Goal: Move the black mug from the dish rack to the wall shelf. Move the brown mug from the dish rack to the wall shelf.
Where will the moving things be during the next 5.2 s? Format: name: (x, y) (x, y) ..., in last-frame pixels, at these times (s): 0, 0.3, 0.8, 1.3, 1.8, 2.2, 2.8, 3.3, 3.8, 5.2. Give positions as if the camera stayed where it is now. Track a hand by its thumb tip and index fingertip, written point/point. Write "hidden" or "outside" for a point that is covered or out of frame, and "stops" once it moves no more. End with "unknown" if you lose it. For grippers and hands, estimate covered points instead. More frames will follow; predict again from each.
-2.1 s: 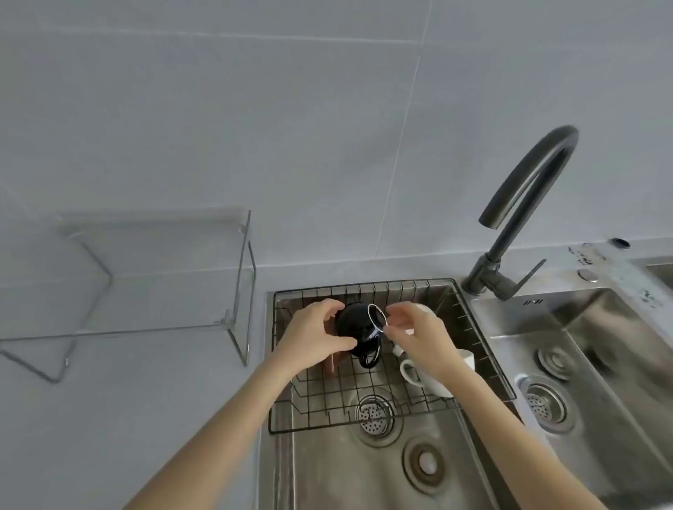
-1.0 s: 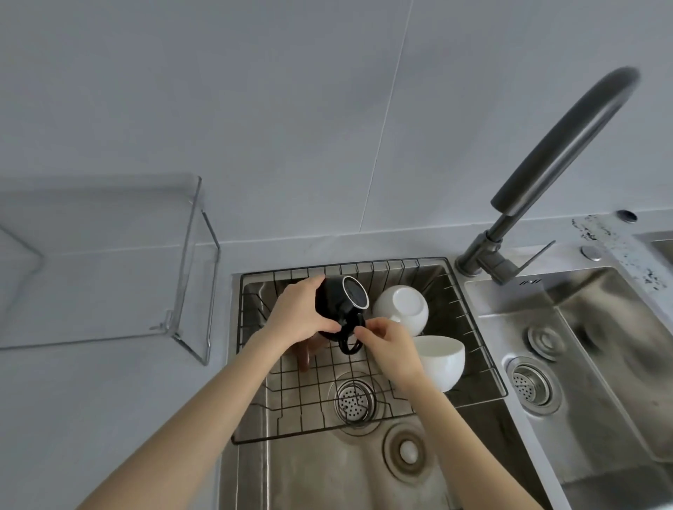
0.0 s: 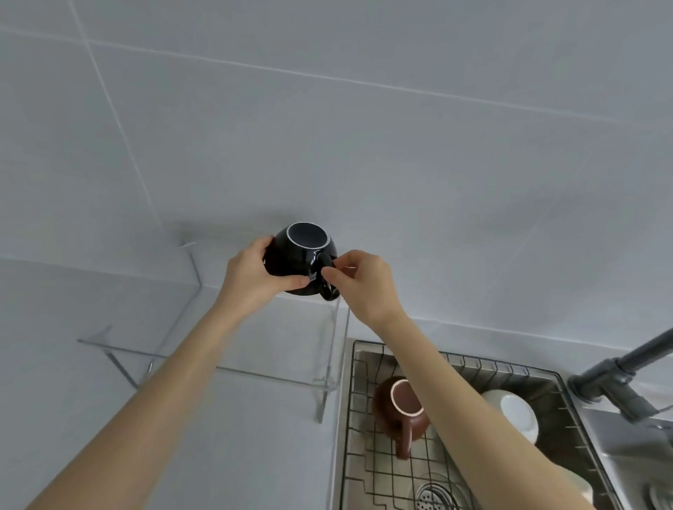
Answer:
brown mug: (401, 410) (401, 410) (401, 410) (401, 410) (404, 408) (404, 408) (421, 339) (323, 290) (293, 319) (293, 329)
left hand: (317, 281)/(292, 245) (315, 289)/(295, 253) (314, 294)/(289, 259) (420, 325)/(417, 264) (400, 425)/(401, 372) (412, 423)/(401, 370) (444, 352)/(420, 306) (343, 298)/(320, 254) (308, 321)/(287, 291) (509, 426)/(499, 400)
right hand: (327, 269)/(329, 271) (330, 275)/(329, 277) (332, 277)/(332, 275) (415, 316)/(413, 304) (416, 422)/(419, 432) (404, 433)/(404, 440) (440, 375)/(441, 381) (341, 326)/(345, 338) (311, 343)/(312, 347) (563, 409)/(556, 392)

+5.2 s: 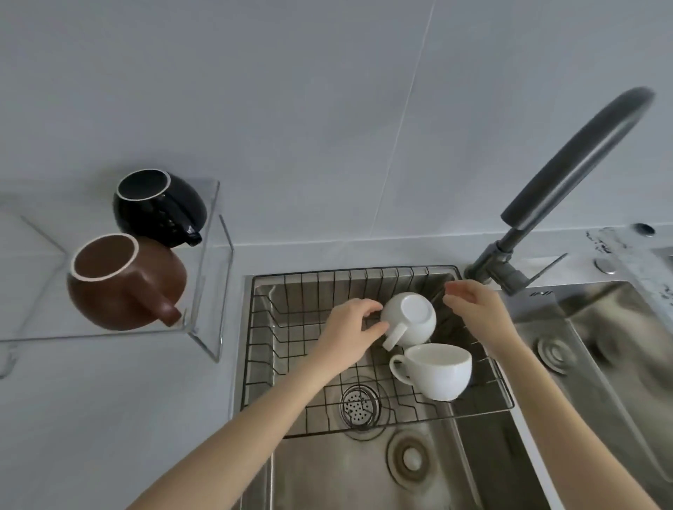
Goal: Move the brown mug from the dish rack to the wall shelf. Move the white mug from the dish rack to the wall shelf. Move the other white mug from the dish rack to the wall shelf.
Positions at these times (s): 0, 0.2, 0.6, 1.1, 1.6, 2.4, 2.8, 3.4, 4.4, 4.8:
white mug: (408, 319) (409, 316) (408, 317) (392, 293) (207, 193) outside outside outside outside outside
left hand: (390, 324)/(386, 303) (405, 334)/(395, 324) (400, 337)/(398, 340) (379, 305)/(379, 297) (177, 237)/(190, 244) outside outside outside (393, 381)/(386, 334) (400, 364)/(396, 348)
right hand: (444, 298)/(442, 284) (429, 315)/(434, 293) (407, 314)/(426, 292) (391, 280)/(407, 266) (197, 157)/(244, 176) outside outside outside (447, 330)/(448, 313) (434, 379)/(467, 337)

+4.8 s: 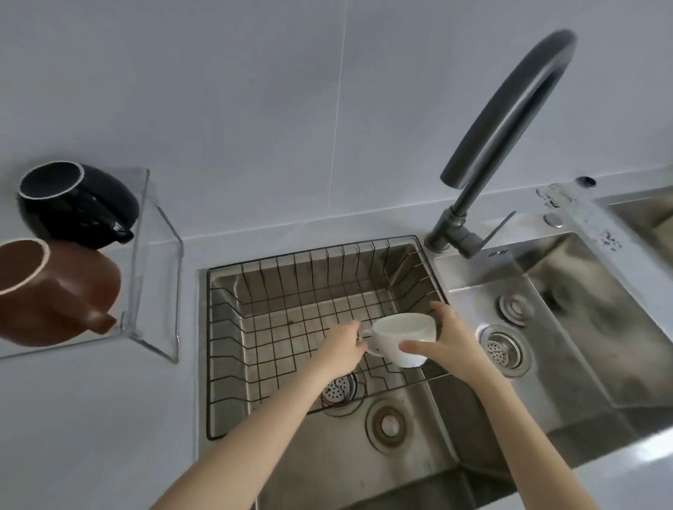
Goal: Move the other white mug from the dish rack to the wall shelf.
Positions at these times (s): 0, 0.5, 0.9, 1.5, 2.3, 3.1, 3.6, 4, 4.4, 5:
white mug: (404, 339) (402, 340) (384, 323) (235, 322) outside outside outside outside outside outside
left hand: (367, 339)/(363, 323) (367, 334)/(368, 329) (340, 317)/(341, 314) (147, 347)/(147, 328) outside unknown
right hand: (400, 349)/(429, 304) (393, 349)/(422, 301) (377, 338)/(406, 279) (212, 366)/(240, 321) outside outside outside outside outside outside

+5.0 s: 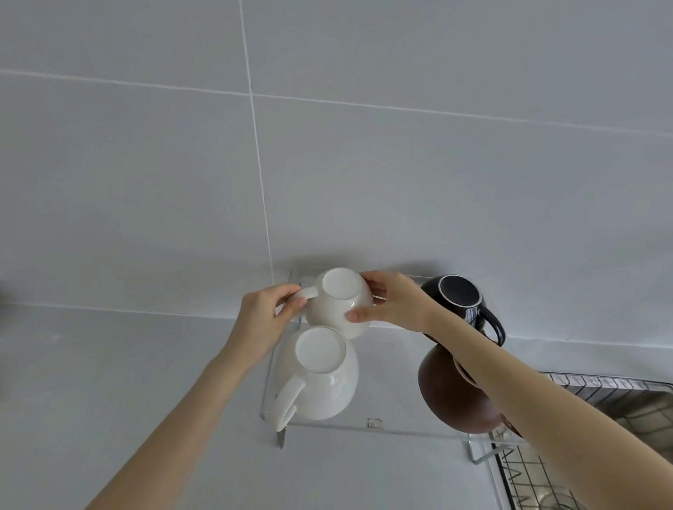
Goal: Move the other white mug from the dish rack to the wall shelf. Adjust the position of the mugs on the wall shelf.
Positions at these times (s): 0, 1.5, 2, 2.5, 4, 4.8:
white mug: (318, 372) (319, 368) (329, 359) (334, 377) (323, 377) (323, 377)
left hand: (302, 296)/(303, 297) (323, 329)/(333, 325) (321, 318)/(325, 311) (305, 357)/(305, 365) (273, 312)/(269, 314) (315, 277)/(327, 275)
right hand: (346, 319)/(344, 282) (256, 415)/(280, 411) (307, 425)/(304, 409) (382, 410)/(368, 389) (375, 329)/(365, 306) (332, 318)/(363, 288)

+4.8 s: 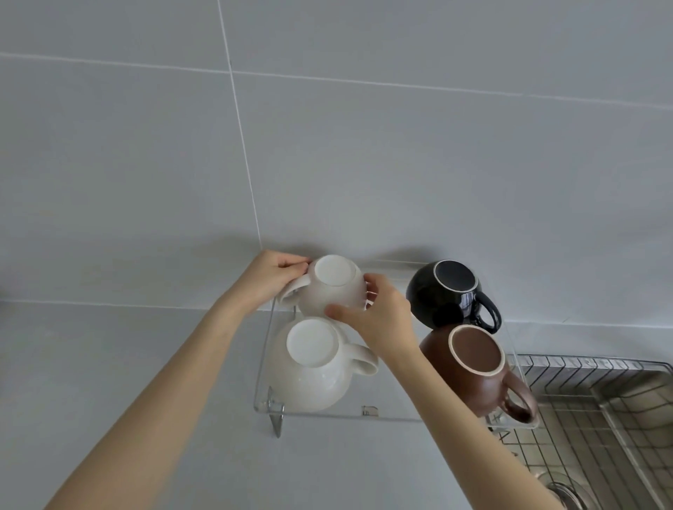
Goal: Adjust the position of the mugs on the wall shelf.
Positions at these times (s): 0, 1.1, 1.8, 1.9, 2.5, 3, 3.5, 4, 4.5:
white mug: (331, 286) (334, 250) (329, 268) (325, 269) (321, 277) (320, 279) (326, 285) (326, 284) (346, 297)
left hand: (307, 266)/(319, 263) (301, 247)/(304, 229) (323, 294)/(296, 245) (321, 297)/(294, 247) (332, 302)/(311, 258) (341, 291)/(298, 259) (342, 297)/(308, 288) (342, 296)/(305, 286) (368, 265)/(342, 224)
right hand: (325, 306)/(357, 276) (344, 270)/(352, 225) (360, 265)/(331, 233) (356, 266)/(327, 235) (348, 271)/(320, 248) (322, 256)/(302, 249) (319, 265)/(298, 259) (319, 263)/(300, 257) (503, 246)/(478, 239)

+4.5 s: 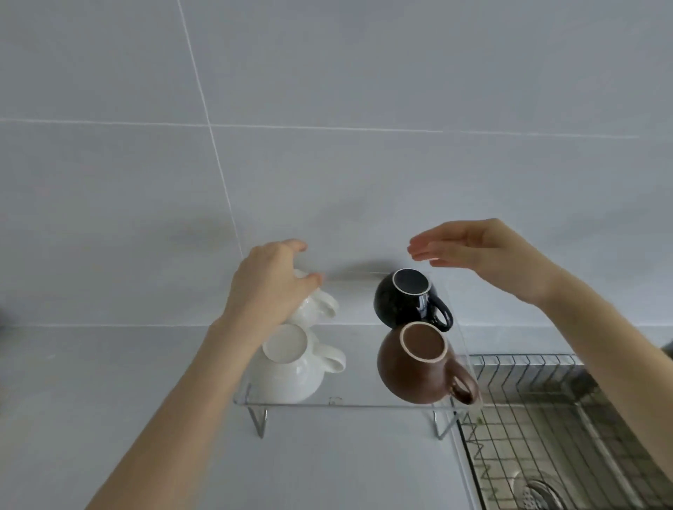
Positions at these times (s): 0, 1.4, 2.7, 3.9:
brown mug: (417, 363) (416, 365) (407, 372) (407, 372)
white mug: (312, 303) (312, 303) (312, 303) (296, 295)
left hand: (324, 273)/(305, 241) (449, 386)/(415, 341) (406, 308)/(398, 287) (301, 310)/(295, 281)
right hand: (429, 251)/(409, 247) (476, 364)/(464, 353) (443, 301)/(435, 289) (334, 300)/(328, 296)

